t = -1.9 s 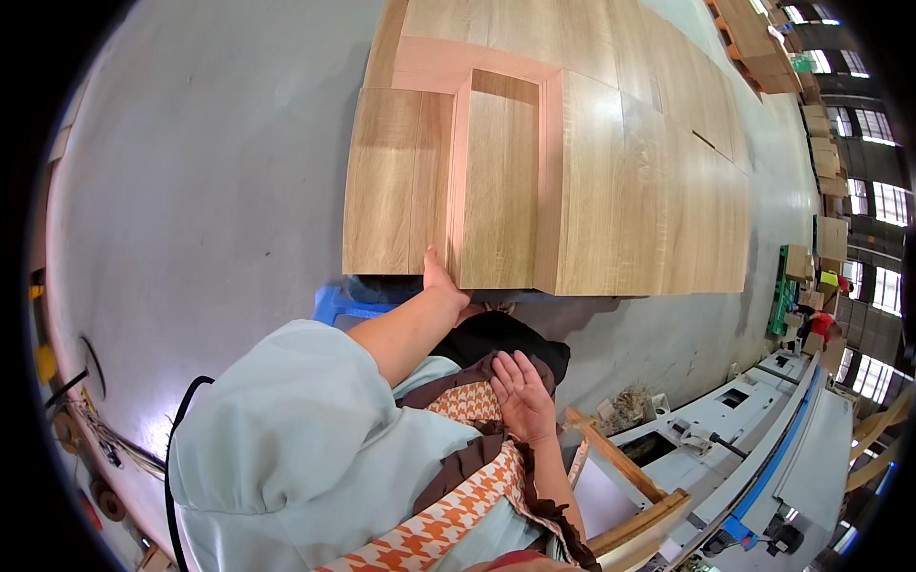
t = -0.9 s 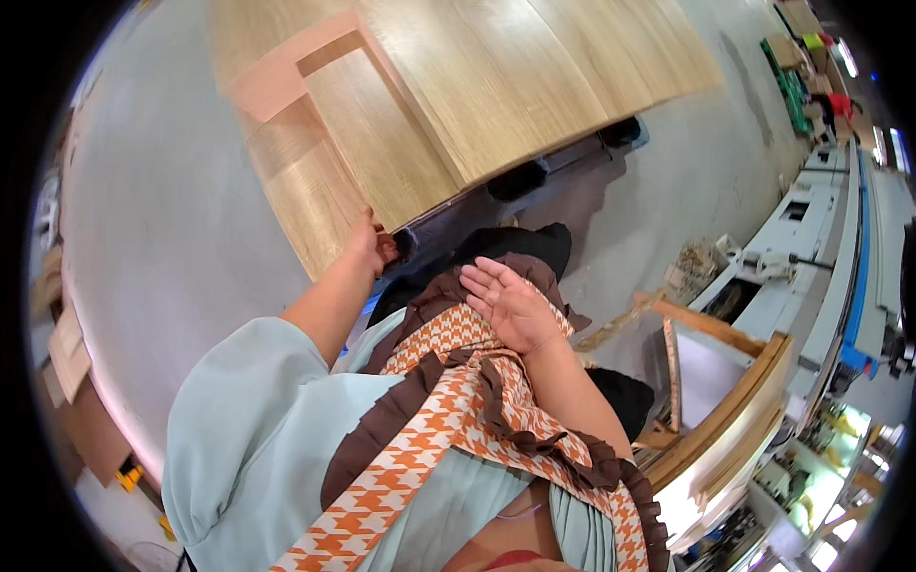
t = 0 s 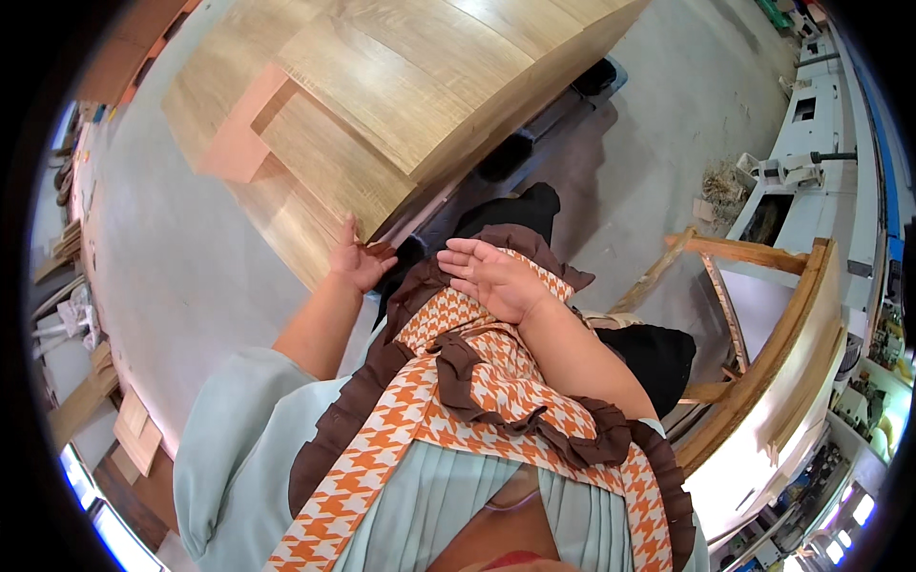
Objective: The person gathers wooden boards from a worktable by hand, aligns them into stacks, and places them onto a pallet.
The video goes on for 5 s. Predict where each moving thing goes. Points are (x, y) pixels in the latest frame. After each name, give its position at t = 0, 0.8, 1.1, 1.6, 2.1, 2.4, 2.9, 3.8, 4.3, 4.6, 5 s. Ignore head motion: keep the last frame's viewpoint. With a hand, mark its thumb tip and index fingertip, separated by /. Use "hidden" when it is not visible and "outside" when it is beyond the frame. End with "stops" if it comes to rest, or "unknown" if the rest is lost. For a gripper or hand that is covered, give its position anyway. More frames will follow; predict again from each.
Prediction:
left hand: (348, 213)/(378, 234) (366, 222)/(371, 226) (360, 227)/(373, 225) (359, 227)/(363, 227) (354, 219)/(356, 218) (351, 194)/(359, 195) (354, 191)/(359, 189) (323, 151)/(319, 151) (321, 140)/(315, 144) (332, 133)/(320, 142) (312, 125)/(293, 140)

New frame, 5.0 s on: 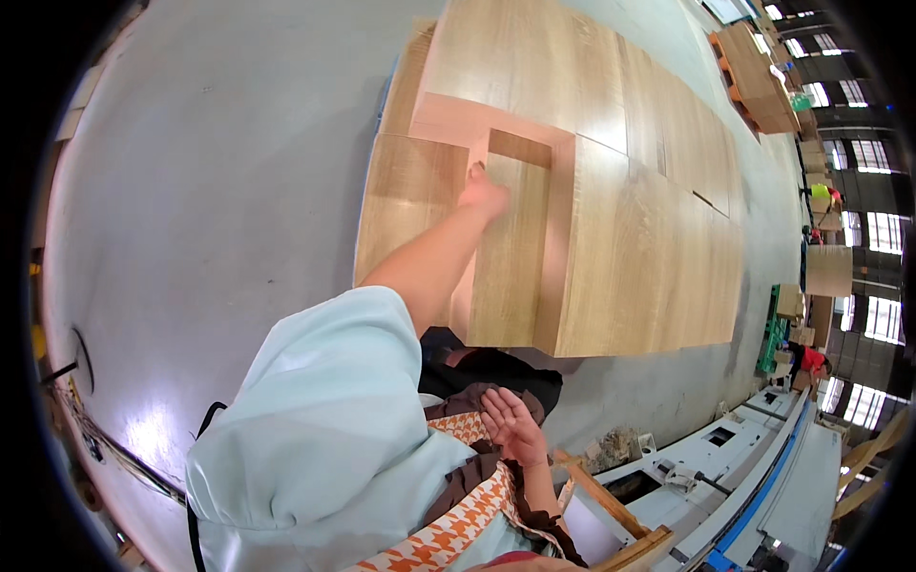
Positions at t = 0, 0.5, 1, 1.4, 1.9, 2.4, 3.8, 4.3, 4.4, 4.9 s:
left hand: (507, 187)/(474, 164) (435, 296)/(433, 295) (463, 374)/(460, 369) (470, 341)/(467, 337) (461, 360)/(457, 354) (470, 349)/(468, 341) (548, 331)/(561, 286) (529, 467)/(547, 466) (524, 474)/(537, 472) (498, 460)/(507, 456)
right hand: (510, 420)/(502, 389) (517, 428)/(511, 400) (518, 452)/(517, 424) (523, 455)/(523, 428) (522, 452)/(522, 425) (514, 456)/(515, 427) (490, 461)/(502, 434) outside outside outside

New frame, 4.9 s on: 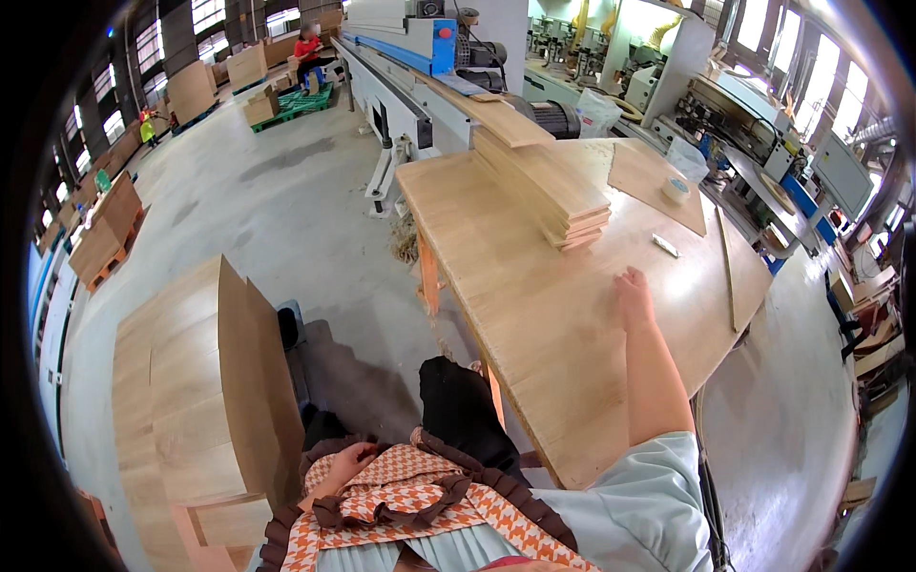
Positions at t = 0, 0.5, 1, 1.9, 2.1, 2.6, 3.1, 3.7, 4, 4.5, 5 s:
stack of narrow wooden boards: (541, 189) (541, 189) (544, 189) (541, 184) (541, 185) (538, 187) (540, 182) (539, 180) (546, 200) (595, 317) (596, 334)
left hand: (374, 458)/(372, 446) (375, 454)/(373, 444) (366, 433)/(365, 427) (559, 281)/(540, 236) (556, 282)/(543, 235) (553, 283)/(547, 235) (552, 278)/(535, 234) (559, 259)/(552, 234) (554, 295)/(554, 261) (589, 476)/(604, 430) (494, 201)/(497, 209)
right hand: (610, 277)/(620, 268) (630, 227)/(626, 232) (610, 200)/(608, 210) (604, 203)/(603, 223) (604, 201)/(603, 221) (601, 200)/(598, 220) (609, 197)/(602, 220) (597, 198)/(593, 222) (602, 230)/(598, 248) (692, 380)/(673, 379) (696, 424)/(664, 423)

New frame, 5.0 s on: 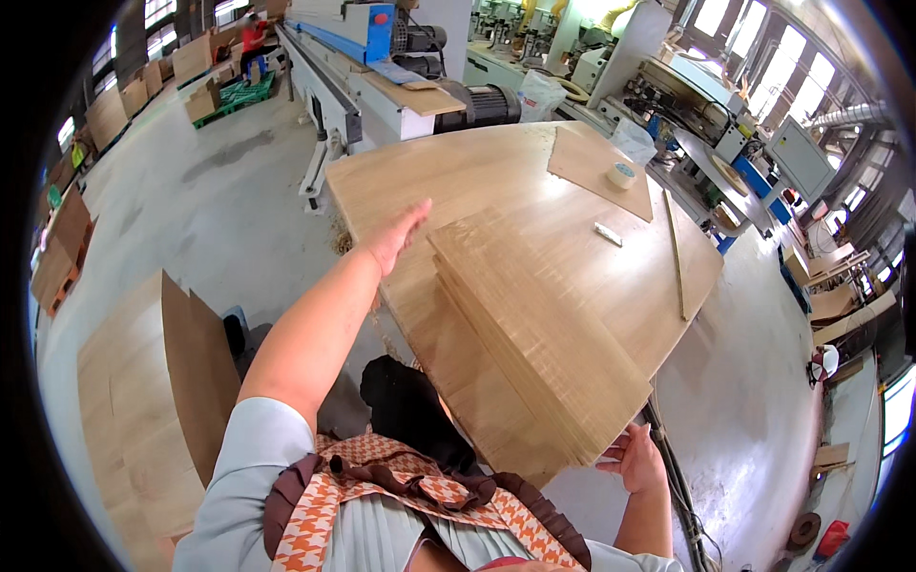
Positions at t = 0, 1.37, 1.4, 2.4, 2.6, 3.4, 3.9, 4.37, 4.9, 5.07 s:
stack of narrow wooden boards: (537, 336) (558, 355) (558, 348) (533, 342) (507, 356) (245, 551) (249, 536) (239, 544) (220, 545) (218, 545)
left hand: (422, 203)/(428, 209) (424, 326)/(453, 283) (423, 327)/(449, 274) (434, 361)/(430, 276) (419, 376)/(408, 287) outside outside/(206, 568) outside/(229, 559) (204, 567)/(203, 551) (200, 567)/(200, 552)
right hand: (646, 424)/(614, 420) (692, 412)/(694, 341) (685, 410)/(692, 337) (640, 384)/(639, 336) (631, 374)/(621, 330) (248, 500)/(251, 487) (261, 503)/(271, 499) (261, 525)/(270, 523) (241, 530)/(247, 520) (235, 534)/(243, 525)

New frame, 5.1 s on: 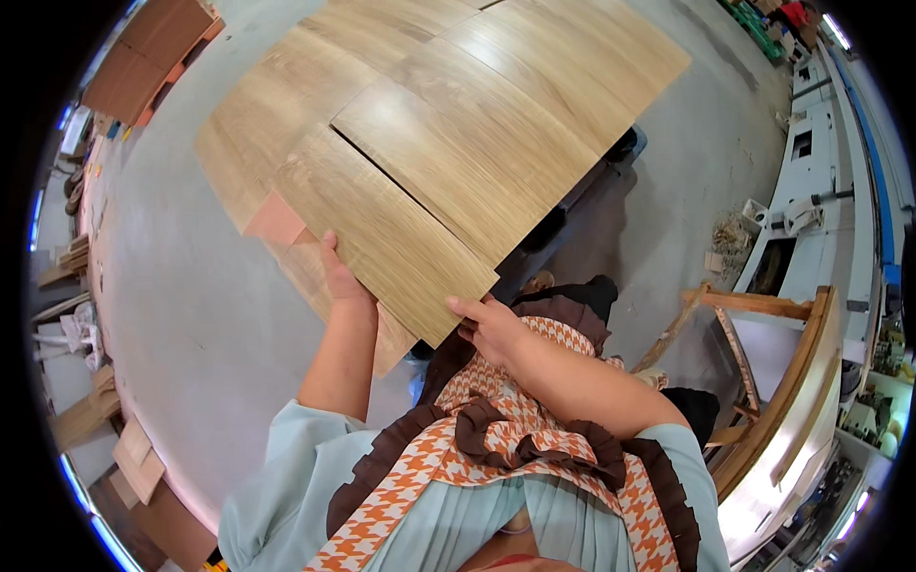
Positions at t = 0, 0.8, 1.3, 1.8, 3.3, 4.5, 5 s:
narrow oak-grain wooden board: hidden hidden hidden (457, 372) (296, 336) (297, 350) (314, 353)
left hand: (330, 232)/(352, 214) (346, 243)/(375, 222) (370, 252)/(386, 241) (357, 260)/(370, 252) (375, 301)/(372, 300) (378, 319)/(375, 315) (385, 330)/(386, 327)
right hand: (454, 298)/(454, 281) (443, 306)/(447, 305) (470, 254)/(479, 250) (454, 298)/(457, 270) (622, 341)/(624, 327) (621, 335)/(622, 320) (627, 352)/(627, 338)

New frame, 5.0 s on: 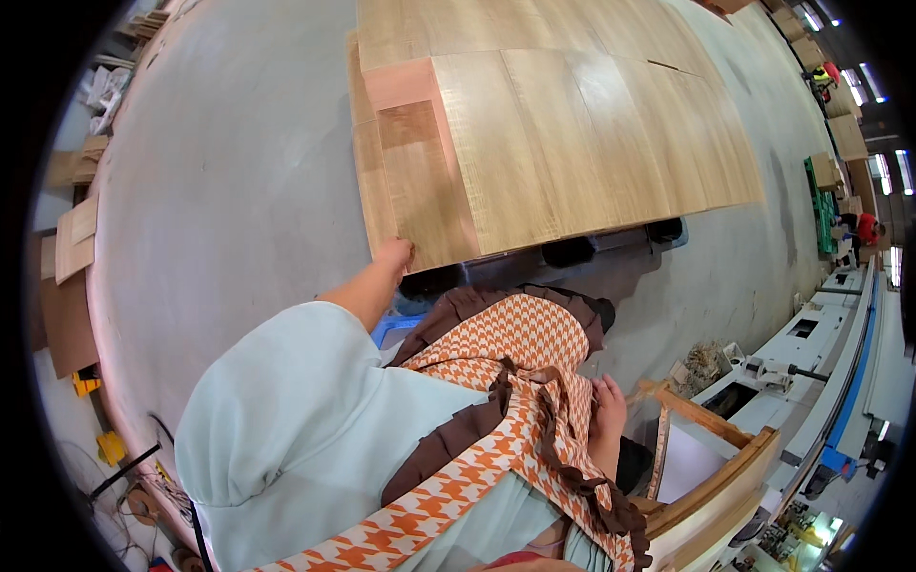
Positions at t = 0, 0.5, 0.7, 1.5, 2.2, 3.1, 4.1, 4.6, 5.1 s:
narrow oak-grain wooden board: (422, 186) (449, 198) (456, 196) (461, 196) (500, 258) stops
left hand: (407, 245)/(407, 244) (408, 268)/(392, 250) (408, 269)/(389, 247) (412, 263)/(392, 251) (411, 246)/(411, 244) (559, 364)/(566, 360) stops
right hand: (601, 384)/(603, 375) (587, 393)/(589, 385) (583, 395)/(585, 388) (583, 392)/(583, 384) (645, 392)/(656, 374) (625, 470)/(638, 452) (623, 472)/(637, 454) unknown

